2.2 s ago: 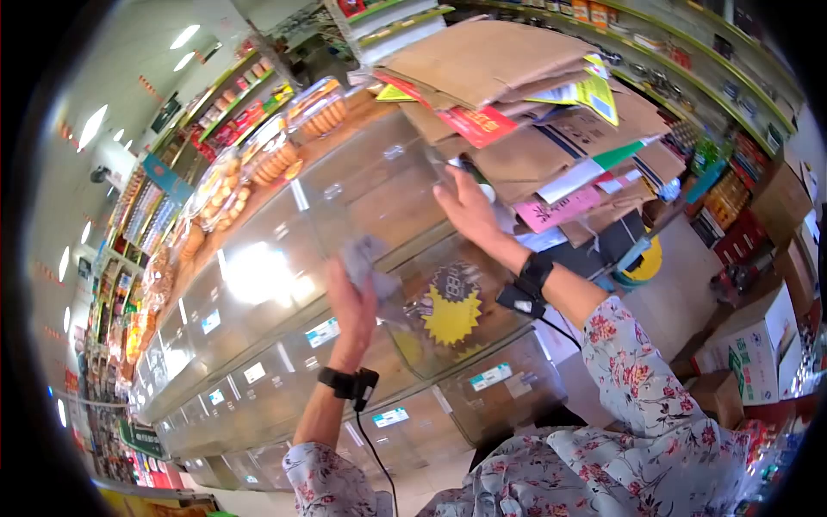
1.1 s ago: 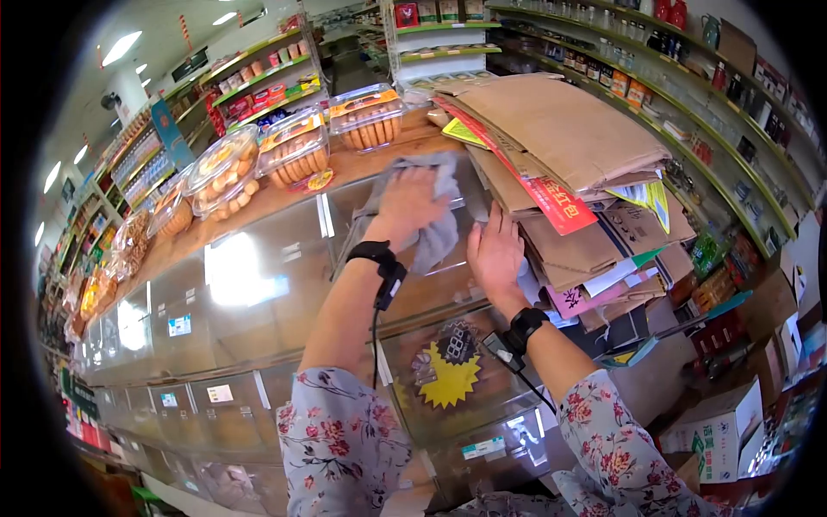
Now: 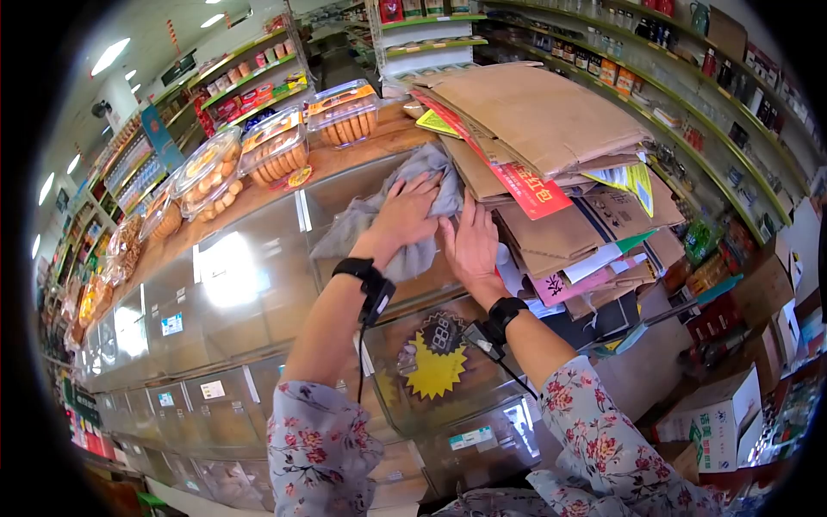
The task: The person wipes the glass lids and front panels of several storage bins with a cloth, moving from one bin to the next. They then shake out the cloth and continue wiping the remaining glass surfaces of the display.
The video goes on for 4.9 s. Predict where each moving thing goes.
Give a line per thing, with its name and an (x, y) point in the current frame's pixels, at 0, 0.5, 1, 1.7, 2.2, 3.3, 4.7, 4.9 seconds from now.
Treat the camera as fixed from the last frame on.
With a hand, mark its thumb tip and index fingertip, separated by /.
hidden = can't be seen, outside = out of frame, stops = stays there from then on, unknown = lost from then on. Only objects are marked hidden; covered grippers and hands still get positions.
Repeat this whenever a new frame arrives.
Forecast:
grey cleaning cloth: (402, 213) (387, 211) (352, 214) (411, 244) (431, 251) (420, 288) (265, 262) (234, 277)
left hand: (441, 219)/(438, 182) (428, 206)/(412, 177) (370, 191)/(344, 174) (440, 262)/(427, 222) (470, 273)/(480, 239) (473, 298)/(496, 278) (262, 239)/(253, 224) (230, 254)/(219, 244)
right hand: (442, 219)/(471, 188) (441, 221)/(468, 189) (445, 220)/(467, 189) (470, 204)/(471, 196) (474, 236)/(495, 205) (457, 241)/(482, 205) (439, 225)/(475, 201) (439, 225)/(474, 201)

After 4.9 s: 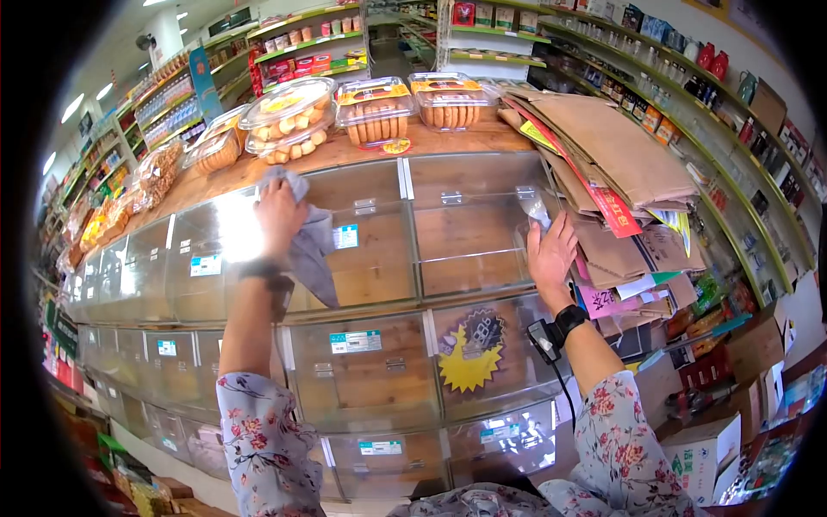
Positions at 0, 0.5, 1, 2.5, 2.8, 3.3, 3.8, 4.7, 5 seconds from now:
grey cleaning cloth: (301, 229) (370, 208) (292, 231) (295, 273) (353, 256) (314, 268) (263, 284) (245, 242) (248, 233)
left hand: (303, 203)/(291, 190) (416, 197)/(400, 167) (294, 202)/(273, 195) (305, 253)/(273, 242) (384, 261)/(361, 225) (336, 273)/(307, 239) (270, 280)/(250, 261) (244, 224)/(244, 202) (254, 225)/(257, 204)
right hand: (533, 225)/(564, 212) (533, 226)/(564, 213) (533, 225)/(564, 211) (533, 223)/(566, 210) (535, 223)/(566, 210) (536, 223)/(565, 209) (535, 224)/(567, 211) (253, 243)/(269, 216) (257, 244)/(270, 214)

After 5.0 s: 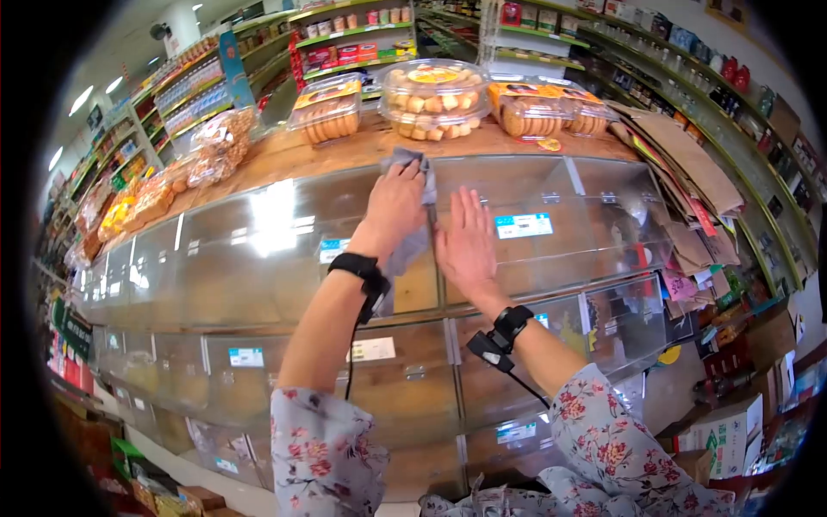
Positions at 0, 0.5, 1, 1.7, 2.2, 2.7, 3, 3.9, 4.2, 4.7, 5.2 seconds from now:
grey cleaning cloth: (407, 213) (298, 243) (371, 243) (346, 221) (319, 237) (289, 305) (292, 290) (403, 274) (401, 282) (358, 275) (261, 308)
left hand: (417, 205)/(420, 181) (294, 213)/(284, 204) (383, 237)/(373, 220) (351, 207)/(342, 193) (309, 214)/(305, 202) (286, 298)/(280, 274) (285, 272)/(280, 257) (411, 256)/(405, 226) (405, 264)/(399, 249) (361, 258)/(357, 244) (253, 294)/(247, 271)

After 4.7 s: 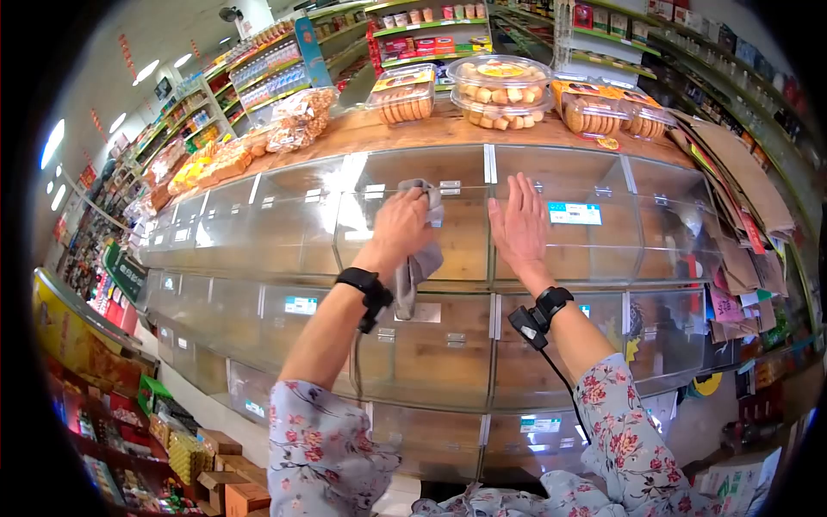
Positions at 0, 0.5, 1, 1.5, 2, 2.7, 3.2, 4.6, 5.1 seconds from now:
grey cleaning cloth: (417, 239) (324, 259) (312, 240) (308, 235) (261, 243) (261, 245) (280, 248) (259, 263) (279, 243)
left hand: (422, 224)/(420, 211) (319, 246)/(316, 225) (311, 224)/(303, 205) (310, 226)/(306, 211) (258, 229)/(255, 217) (256, 233)/(258, 218) (285, 247)/(285, 227) (256, 249)/(257, 230) (280, 227)/(282, 211)
right hand: (490, 203)/(515, 179) (496, 202)/(519, 178) (410, 204)/(433, 177) stops

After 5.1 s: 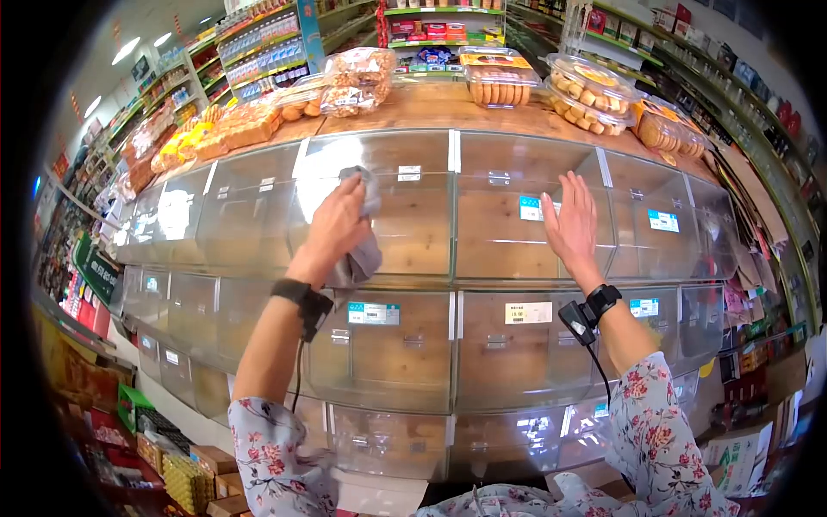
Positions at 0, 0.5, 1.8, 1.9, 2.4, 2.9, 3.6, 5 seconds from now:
grey cleaning cloth: (357, 233) (413, 186) (336, 212) (345, 207) (333, 204) (315, 229) (390, 208) (331, 173)
left hand: (358, 212)/(362, 189) (425, 168)/(426, 144) (333, 180)/(323, 176) (348, 176)/(338, 171) (332, 165)/(322, 164) (312, 201)/(307, 186) (460, 209)/(475, 185) (331, 172)/(310, 147)

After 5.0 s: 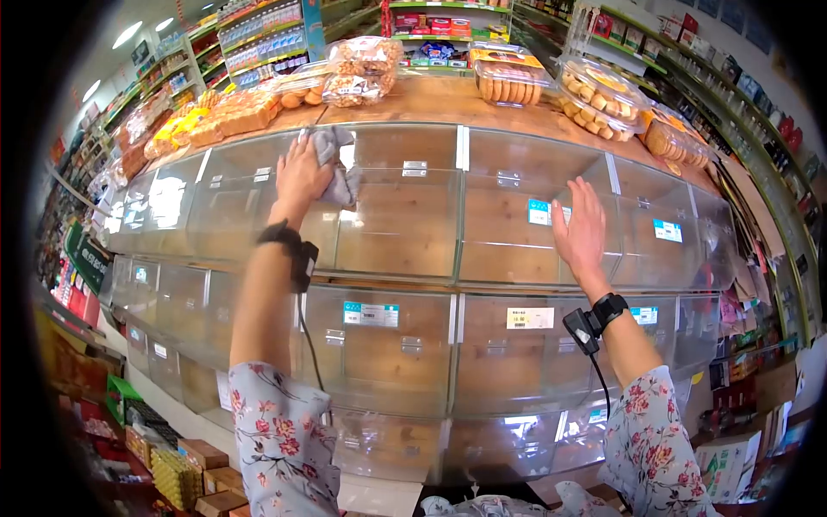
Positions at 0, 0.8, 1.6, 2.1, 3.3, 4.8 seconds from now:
grey cleaning cloth: (331, 165) (433, 253) (269, 209) (277, 182) (207, 205) (230, 220)
left hand: (330, 163)/(310, 137) (431, 269)/(439, 224) (278, 220)/(271, 192) (274, 166)/(279, 136) (204, 208)/(206, 179) (233, 230)/(228, 199)
right hand: (556, 205)/(573, 184) (556, 205)/(575, 181) (452, 207)/(467, 175) (417, 209)/(429, 174) stops

